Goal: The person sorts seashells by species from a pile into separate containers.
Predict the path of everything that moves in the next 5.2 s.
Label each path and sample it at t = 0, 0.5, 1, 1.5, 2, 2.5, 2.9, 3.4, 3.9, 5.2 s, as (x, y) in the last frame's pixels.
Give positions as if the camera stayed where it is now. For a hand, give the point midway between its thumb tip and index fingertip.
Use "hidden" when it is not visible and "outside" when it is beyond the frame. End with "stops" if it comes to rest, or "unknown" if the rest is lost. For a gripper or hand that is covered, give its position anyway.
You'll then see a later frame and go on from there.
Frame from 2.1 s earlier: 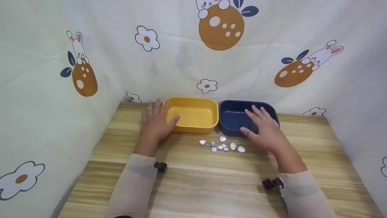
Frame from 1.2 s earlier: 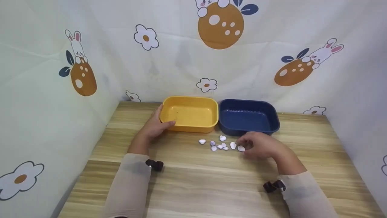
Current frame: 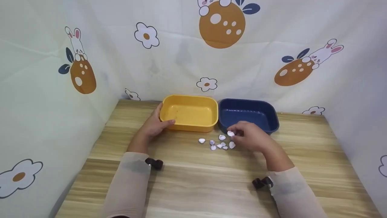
large white seashell: (231, 133) (219, 121) (206, 117) hidden hidden hidden hidden hidden hidden hidden
right hand: (227, 137) (216, 125) (203, 120) (203, 121) (208, 123) (223, 125) (227, 128) (227, 132) (230, 146) (230, 150)

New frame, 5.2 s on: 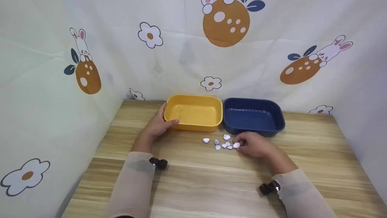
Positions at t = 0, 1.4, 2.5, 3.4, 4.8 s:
large white seashell: (236, 145) (209, 114) (208, 121) stops
right hand: (234, 149) (206, 117) (213, 125) (228, 138) (227, 151)

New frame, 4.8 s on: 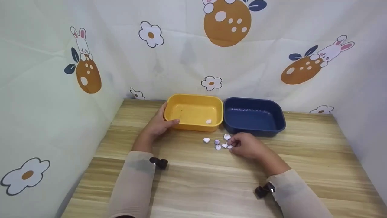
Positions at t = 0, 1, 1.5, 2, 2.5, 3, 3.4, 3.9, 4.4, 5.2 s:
small white seashell: (230, 147) (241, 129) (257, 119) hidden hidden hidden hidden hidden hidden hidden
right hand: (228, 151) (238, 133) (253, 123) (250, 122) (234, 131) (226, 141) (226, 145) (225, 148) (225, 149) (229, 142)

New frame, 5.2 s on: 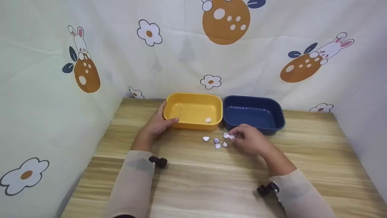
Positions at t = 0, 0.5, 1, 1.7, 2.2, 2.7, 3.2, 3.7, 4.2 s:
small pale seashell: (232, 137) (242, 125) (253, 117) (253, 116) hidden hidden hidden hidden hidden
right hand: (228, 140) (239, 127) (251, 119) (251, 118) (237, 125) (225, 137) (222, 147) stops

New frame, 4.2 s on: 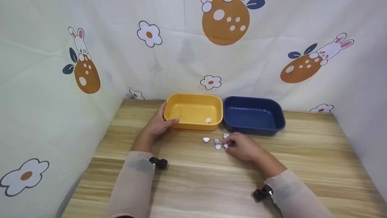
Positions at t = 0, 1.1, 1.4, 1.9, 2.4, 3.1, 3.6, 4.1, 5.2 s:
small white seashell: (226, 145) (240, 126) (247, 122) (252, 120) (244, 110) stops
right hand: (223, 149) (237, 130) (244, 126) (248, 122) (241, 125) (219, 129) (219, 136) (222, 141) (218, 138)

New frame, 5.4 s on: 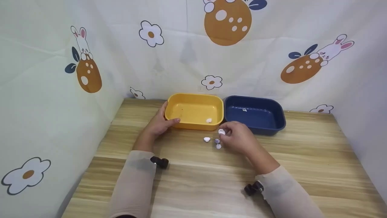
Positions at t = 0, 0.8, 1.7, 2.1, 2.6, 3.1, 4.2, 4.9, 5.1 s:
round white seashell: (222, 131) (212, 112) hidden hidden hidden hidden hidden hidden hidden
pale lilac seashell: (218, 146) (218, 146) (218, 146) (218, 146) (218, 146) (217, 146) (218, 140) (234, 124) (239, 121)
right hand: (218, 135) (208, 114) (208, 124) (214, 136) (214, 145) (214, 151) (216, 144) (231, 127) (236, 124)

